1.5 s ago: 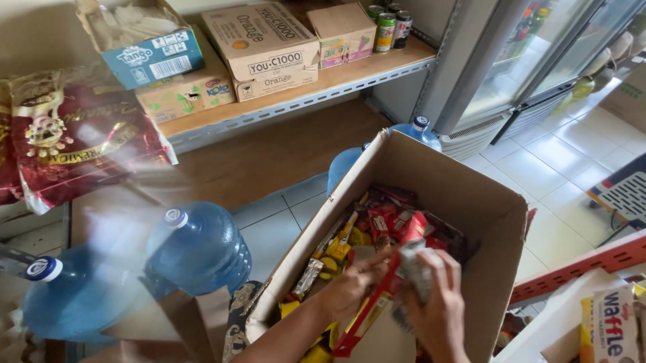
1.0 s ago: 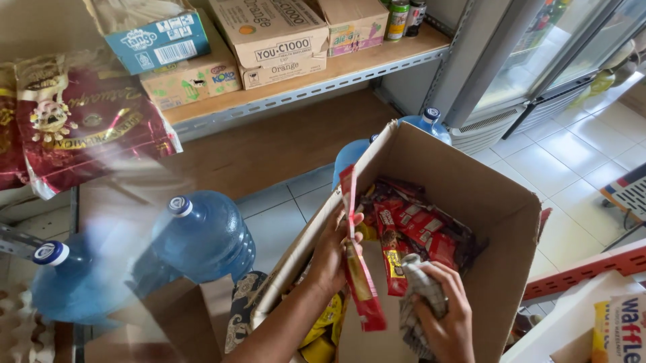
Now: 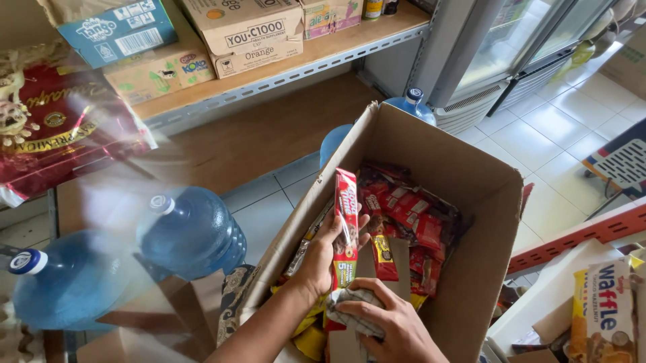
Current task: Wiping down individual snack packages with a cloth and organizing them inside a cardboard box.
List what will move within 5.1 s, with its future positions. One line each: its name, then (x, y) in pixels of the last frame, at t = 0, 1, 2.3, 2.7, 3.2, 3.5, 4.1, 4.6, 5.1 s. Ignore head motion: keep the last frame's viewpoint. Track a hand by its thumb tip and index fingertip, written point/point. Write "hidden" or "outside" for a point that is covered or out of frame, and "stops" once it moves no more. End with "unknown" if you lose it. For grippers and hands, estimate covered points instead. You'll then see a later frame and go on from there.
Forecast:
grey checkered cloth: (357, 310) (394, 294) (351, 314) (360, 314) (355, 349) (420, 269) (406, 337) (386, 288) (410, 310)
red Good Time cookie pack: (345, 242) (363, 277) (333, 242) (363, 221) (361, 253) (375, 293) (337, 272) (346, 297) (315, 291)
small cardboard display tray: (384, 287) (384, 287) (384, 287) (384, 287) (384, 287) (384, 287) (384, 287) (384, 287) (369, 304)
left hand: (341, 217)/(351, 199) (371, 250)/(385, 249) (330, 222)/(341, 208) (351, 223)/(359, 196) (338, 234)/(373, 226) (358, 282)/(388, 291) (318, 238)/(334, 234) (339, 270)/(364, 269) (305, 251)/(314, 235)
right hand: (363, 333)/(342, 305) (393, 288)/(390, 260) (359, 331)/(349, 296) (363, 332)/(363, 300) (382, 351)/(366, 337) (418, 274)/(413, 244) (401, 356)/(393, 325) (388, 286)/(390, 256) (404, 290)/(397, 258)

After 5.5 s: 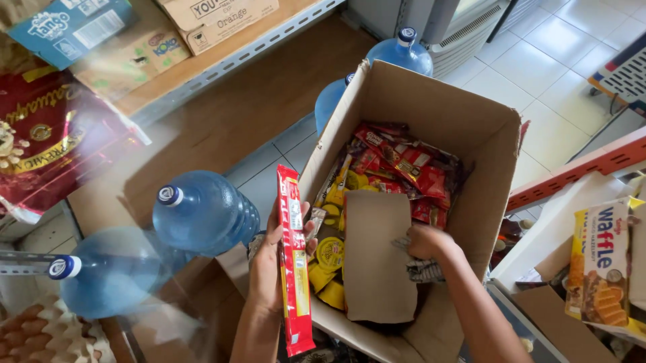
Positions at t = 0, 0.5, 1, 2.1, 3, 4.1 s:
grey checkered cloth: (421, 265) (406, 248) (416, 259) (404, 254) (413, 285) (390, 274)
red Good Time cookie pack: (294, 260) (281, 270) (372, 260) (369, 250) (378, 230) (378, 230)
small cardboard display tray: (378, 257) (370, 259) (387, 258) (379, 253) (381, 253) (372, 238)
left hand: (281, 228)/(288, 199) (276, 234)/(284, 201) (382, 230)/(373, 192) (367, 257)/(372, 246) (321, 203)/(320, 202) (310, 210)/(314, 205)
right hand: (414, 251)/(408, 238) (394, 232)/(399, 224) (407, 238)/(414, 235) (403, 237)/(406, 234) (401, 269)/(400, 247) (390, 260)/(390, 247)

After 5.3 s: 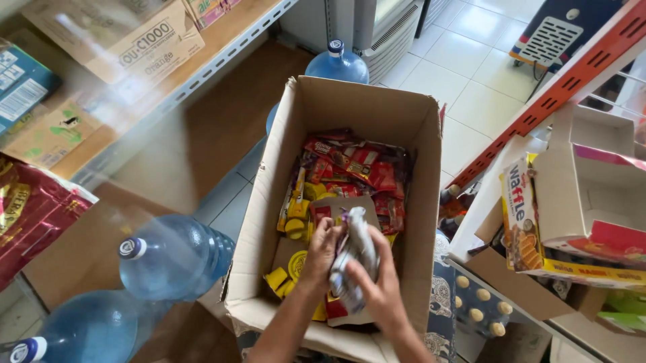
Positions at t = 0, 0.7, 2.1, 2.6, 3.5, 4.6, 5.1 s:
grey checkered cloth: (355, 262) (358, 306) (398, 304) (395, 308) outside hidden hidden
small purple and silver snack bar: (340, 242) (325, 244) (373, 271) (360, 262) (407, 292) (428, 308) (428, 313)
left hand: (338, 227)/(341, 223) (312, 230)/(322, 223) (351, 256)/(363, 239) (340, 253)/(358, 252) (411, 305)/(415, 302) (431, 312)/(438, 310) (434, 312)/(433, 295)
right hand: (351, 263)/(362, 231) (377, 324)/(353, 286) (413, 327)/(396, 282) (406, 340)/(396, 296) outside unknown

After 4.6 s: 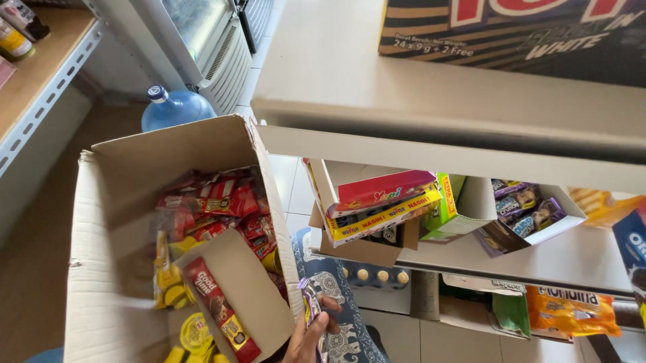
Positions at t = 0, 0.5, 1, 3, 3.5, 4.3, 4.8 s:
grey checkered cloth: hidden hidden (524, 343) hidden (295, 321) (304, 319) (238, 255)
red Good Time cookie pack: hidden hidden hidden hidden (208, 202) (238, 202) (174, 310)
small purple and silver snack bar: (312, 313) (314, 317) (354, 304) hidden hidden hidden hidden
left hand: (319, 313)/(330, 305) (324, 311)/(322, 293) (357, 312)/(349, 285) (202, 302)/(203, 279) (219, 293)/(202, 295) (247, 201)/(245, 198) (178, 252)/(192, 237)

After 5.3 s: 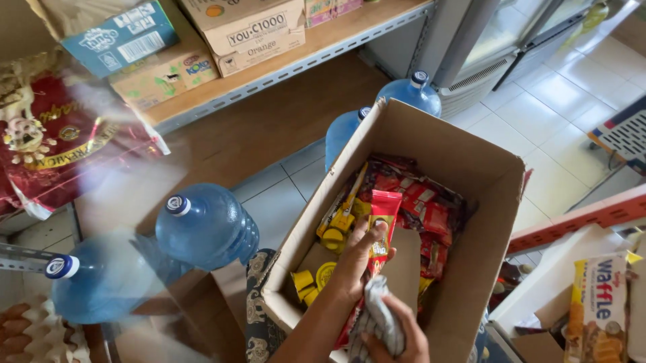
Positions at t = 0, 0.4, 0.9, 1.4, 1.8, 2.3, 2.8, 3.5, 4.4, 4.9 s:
grey checkered cloth: (376, 321) (403, 283) (395, 329) (386, 329) (416, 290) (379, 334) (388, 323) (388, 310) (441, 263) (390, 314)
red Good Time cookie pack: (373, 257) (393, 270) (343, 249) (369, 246) (393, 278) (375, 246) (385, 255) (383, 270) (391, 289) (377, 261)
left hand: (380, 226)/(383, 214) (391, 242)/(417, 233) (309, 199)/(346, 183) (372, 237)/(376, 217) (382, 261)/(406, 262) (361, 240)/(382, 223) (370, 250)/(384, 233) (371, 251)/(399, 253) (389, 266)/(405, 243) (370, 246)/(384, 225)
right hand: (365, 332)/(384, 295) (398, 291)/(407, 264) (381, 335)/(387, 294) (376, 351)/(376, 312) (414, 298)/(411, 271) (384, 345)/(364, 328) (394, 335)/(376, 314) (394, 313)/(383, 287) (439, 271)/(438, 234) (397, 326)/(380, 293)

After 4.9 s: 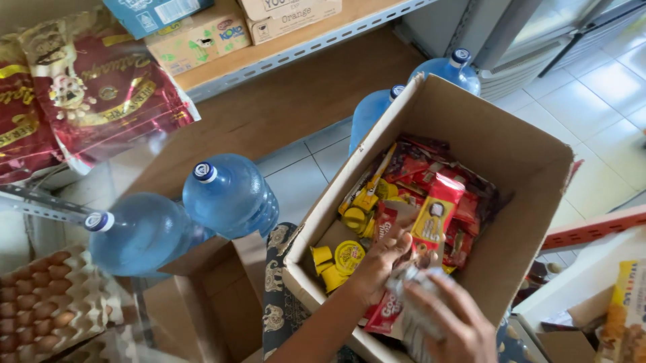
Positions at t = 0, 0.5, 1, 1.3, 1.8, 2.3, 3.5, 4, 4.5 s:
grey checkered cloth: (419, 308) (415, 327) (422, 313) (446, 284) (465, 316) (463, 317) (456, 313) (459, 316) (462, 318)
red Good Time cookie pack: (386, 230) (386, 230) (386, 230) (386, 230) (386, 230) (386, 230) (383, 278) (369, 283) (373, 307)
red Good Time cookie pack: (416, 252) (409, 246) (429, 269) (414, 267) (397, 272) (392, 269) (395, 279) (383, 280) (386, 294)
small cardboard display tray: (404, 264) (404, 264) (404, 264) (404, 264) (404, 264) (404, 264) (410, 279) (393, 272) (388, 287)
left hand: (407, 236)/(424, 217) (399, 229)/(406, 217) (417, 246)/(436, 241) (414, 241)/(421, 229) (400, 265)/(396, 240) (393, 256)/(389, 251) (395, 222)/(406, 215) (349, 228)/(346, 221) (403, 222)/(408, 213)
right hand: (424, 321)/(412, 285) (422, 339)/(411, 310) (424, 317)/(425, 283) (449, 271)/(462, 244) (471, 307)/(494, 290) (468, 306)/(489, 288) (458, 317)/(472, 296) stops

